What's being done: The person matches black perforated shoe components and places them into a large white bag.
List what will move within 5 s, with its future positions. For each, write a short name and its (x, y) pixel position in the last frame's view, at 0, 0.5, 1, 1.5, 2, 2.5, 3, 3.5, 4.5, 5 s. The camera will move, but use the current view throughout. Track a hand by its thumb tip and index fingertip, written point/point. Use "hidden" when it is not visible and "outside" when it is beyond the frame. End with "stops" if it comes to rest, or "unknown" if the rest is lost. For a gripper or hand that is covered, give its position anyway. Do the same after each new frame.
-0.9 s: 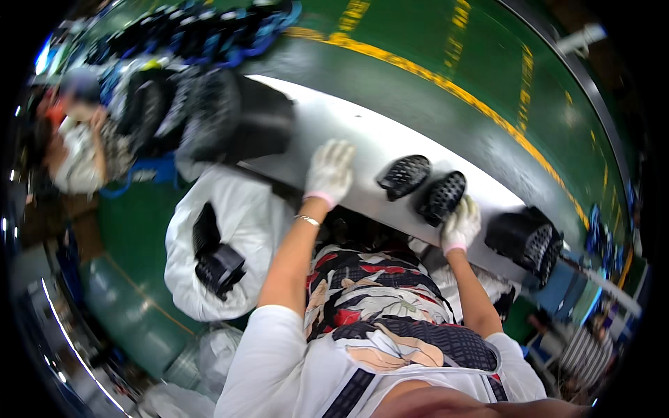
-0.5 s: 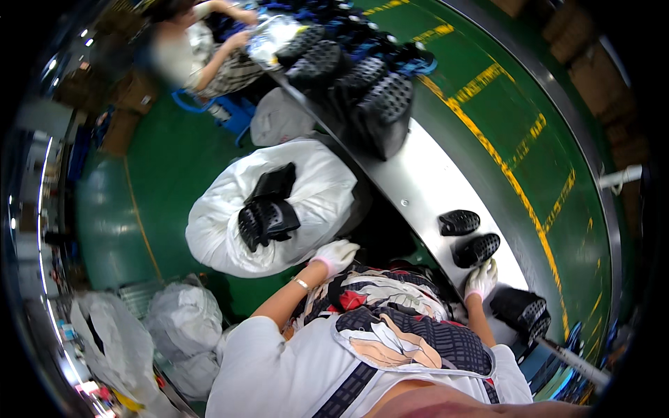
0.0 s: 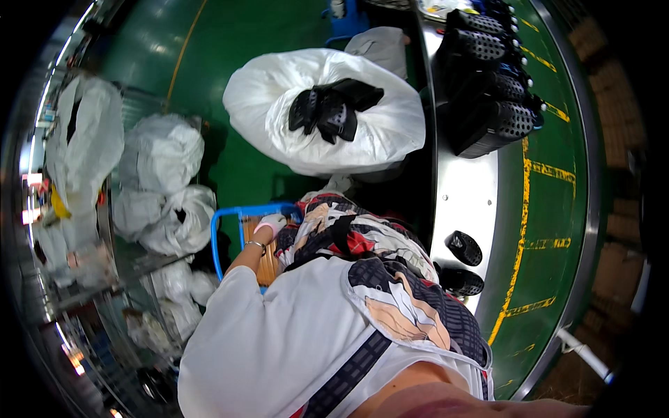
left hand: (287, 222)/(286, 222) (289, 258)/(289, 258) (242, 256)/(236, 251) (229, 248)/(220, 246) (227, 256)/(225, 257) (224, 258)/(219, 259) (215, 254)/(215, 258) (203, 275)/(203, 279) (199, 259)/(202, 259) (202, 261)/(206, 263)
right hand: (453, 296)/(464, 294) (459, 280)/(468, 275) (451, 266)/(458, 261) (445, 249)/(453, 244) (439, 235)/(446, 230) (435, 225)/(442, 219) (429, 200)/(435, 193) (400, 178)/(405, 171) (287, 113)/(296, 113) (283, 97)/(291, 103)

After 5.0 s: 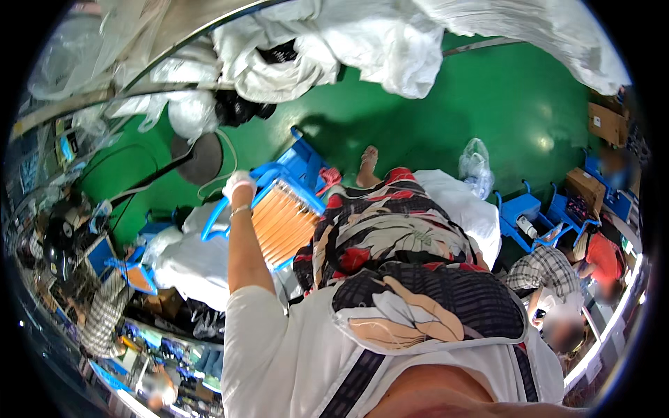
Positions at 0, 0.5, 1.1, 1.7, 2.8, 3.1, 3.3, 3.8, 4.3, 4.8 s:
large white woven sack: (523, 29) (523, 29) (523, 29) (523, 29) hidden hidden outside outside hidden hidden
left hand: (249, 178)/(248, 178) (245, 175)/(244, 176) (240, 175)/(239, 174) (263, 155)/(259, 151) unknown
right hand: (453, 231)/(446, 233) (456, 234)/(454, 231) (449, 228)/(447, 228) (489, 175)/(484, 169) unknown

